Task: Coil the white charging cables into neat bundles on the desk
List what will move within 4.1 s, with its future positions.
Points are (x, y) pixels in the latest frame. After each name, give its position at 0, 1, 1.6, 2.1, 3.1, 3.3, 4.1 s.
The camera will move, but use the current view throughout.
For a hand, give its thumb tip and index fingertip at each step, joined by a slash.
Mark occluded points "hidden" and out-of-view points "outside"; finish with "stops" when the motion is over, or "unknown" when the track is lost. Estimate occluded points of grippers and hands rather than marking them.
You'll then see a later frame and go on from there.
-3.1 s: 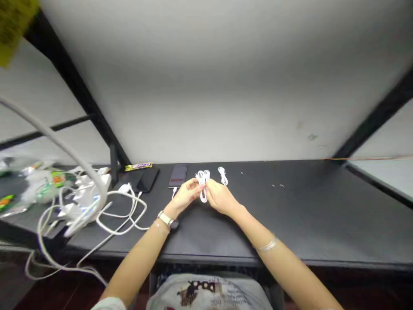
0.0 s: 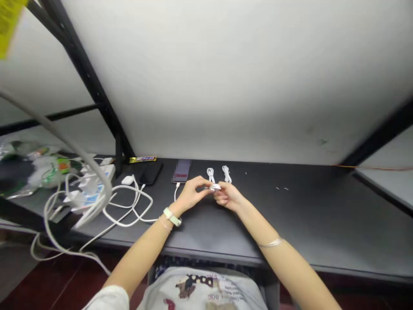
white charging cable: (216, 187) (202, 177) stops
white charging cable: (226, 175) (226, 175) (225, 175) (209, 185) (210, 187) (210, 187) (206, 186)
left hand: (213, 191)/(212, 185) (201, 183)/(200, 180) (205, 184)/(205, 184) (209, 183)/(209, 182) (213, 188)/(212, 184) (213, 189)/(212, 184) (206, 183)/(209, 183)
right hand: (209, 184)/(209, 188) (203, 187)/(201, 187) (226, 177)/(228, 180) (204, 192)/(209, 193) (210, 181)/(213, 191) (210, 181)/(214, 191) (211, 183)/(209, 190)

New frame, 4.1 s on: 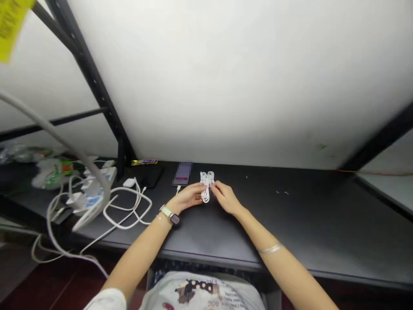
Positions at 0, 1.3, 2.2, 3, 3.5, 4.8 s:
white charging cable: (206, 189) (208, 190) (213, 197) (211, 194) (207, 188) (210, 191)
left hand: (206, 186)/(209, 186) (210, 191)/(209, 187) (214, 208)/(219, 201) (212, 197)/(218, 195) (209, 186)/(213, 186) (211, 190)/(211, 185)
right hand: (211, 186)/(209, 193) (213, 187)/(211, 188) (214, 180)/(213, 184) (230, 178)/(229, 180) (208, 187)/(211, 189) (208, 191)/(214, 194)

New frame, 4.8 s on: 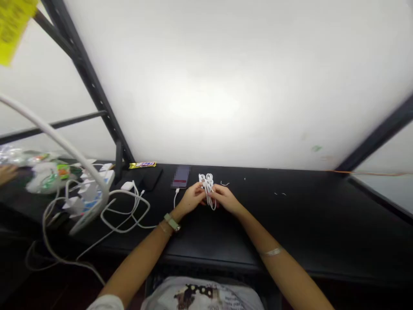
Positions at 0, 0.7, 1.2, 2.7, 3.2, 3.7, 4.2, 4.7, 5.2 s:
white charging cable: (209, 193) (210, 193) (210, 192) (210, 195) (209, 197) (220, 204) (219, 201) (218, 204) (229, 207)
left hand: (211, 193)/(210, 188) (209, 192)/(210, 187) (212, 197)/(210, 187) (208, 193)/(205, 191) (206, 190)/(207, 191) (184, 181)/(183, 181) (186, 185)/(183, 189) (199, 188)/(198, 183) (232, 196)/(232, 199)
right hand: (207, 193)/(213, 196) (208, 191)/(212, 193) (207, 192)/(212, 193) (212, 194)/(216, 195) (214, 193)/(219, 196) (255, 181)/(252, 185) (252, 192)/(254, 193) (243, 206)/(246, 205) (245, 212)/(248, 208)

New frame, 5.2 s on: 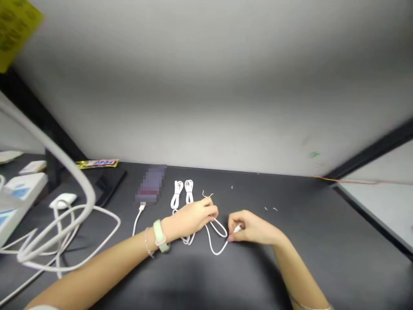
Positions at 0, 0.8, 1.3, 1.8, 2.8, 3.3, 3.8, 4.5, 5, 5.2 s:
white charging cable: (210, 234) (196, 225) (194, 229) (207, 217) (197, 226) (192, 225) (193, 222) (198, 227) (194, 235) (194, 237)
left hand: (214, 219)/(215, 221) (178, 230)/(169, 229) (166, 220)/(170, 208) (146, 200)/(148, 193) (173, 219)/(172, 209) (189, 219)/(189, 213) (186, 222)/(190, 209) (190, 249)/(196, 211) (194, 237)/(195, 248) (191, 244)/(196, 254)
right hand: (230, 243)/(234, 236) (219, 209)/(218, 214) (213, 222)/(210, 224) (267, 195)/(264, 196) (210, 218)/(216, 229) (188, 218)/(186, 219) (192, 219)/(187, 224) (194, 220)/(193, 231) (201, 215)/(199, 233) (204, 214)/(198, 233)

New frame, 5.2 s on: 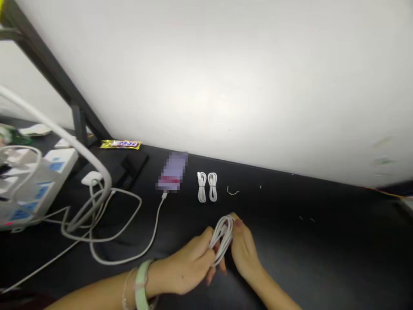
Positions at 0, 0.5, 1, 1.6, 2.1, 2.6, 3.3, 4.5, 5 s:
white charging cable: (221, 239) (222, 235) (221, 243) (212, 222) (208, 220) (206, 219) (213, 221) (211, 216) (213, 214)
left hand: (219, 247)/(224, 259) (222, 240)/(222, 252) (230, 251)/(228, 251) (216, 224)/(219, 230) (210, 212)/(216, 222) (208, 210)/(214, 220) (215, 223)/(222, 230) (208, 209)/(219, 229) (211, 211)/(214, 229)
right hand: (235, 217)/(224, 234) (231, 216)/(223, 221) (228, 217)/(221, 222) (215, 244)/(213, 245) (221, 242)/(214, 248) (218, 246)/(212, 255) (225, 238)/(229, 221) (237, 199)/(237, 202) (218, 218)/(226, 221)

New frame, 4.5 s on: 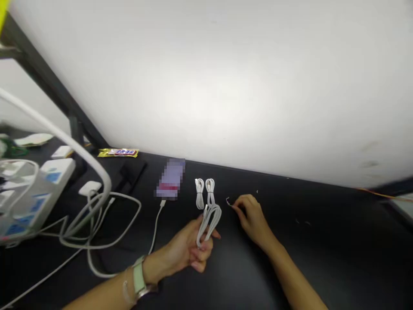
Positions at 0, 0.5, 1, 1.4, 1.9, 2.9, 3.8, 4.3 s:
white charging cable: (208, 224) (211, 221) (209, 218) (209, 224) (209, 226) (208, 237) (209, 237) (212, 242)
left hand: (205, 216)/(217, 236) (209, 218)/(212, 236) (203, 217)/(206, 232) (204, 217)/(206, 242) (203, 219)/(206, 248) (212, 226)/(213, 232) (215, 230)/(214, 233) (209, 241)/(221, 241)
right hand: (234, 205)/(235, 208) (216, 226)/(223, 228) (207, 228)/(220, 233) (206, 233)/(202, 223) (210, 229)/(209, 236) (214, 234)/(210, 238) (216, 237)/(214, 245) (218, 234)/(219, 246)

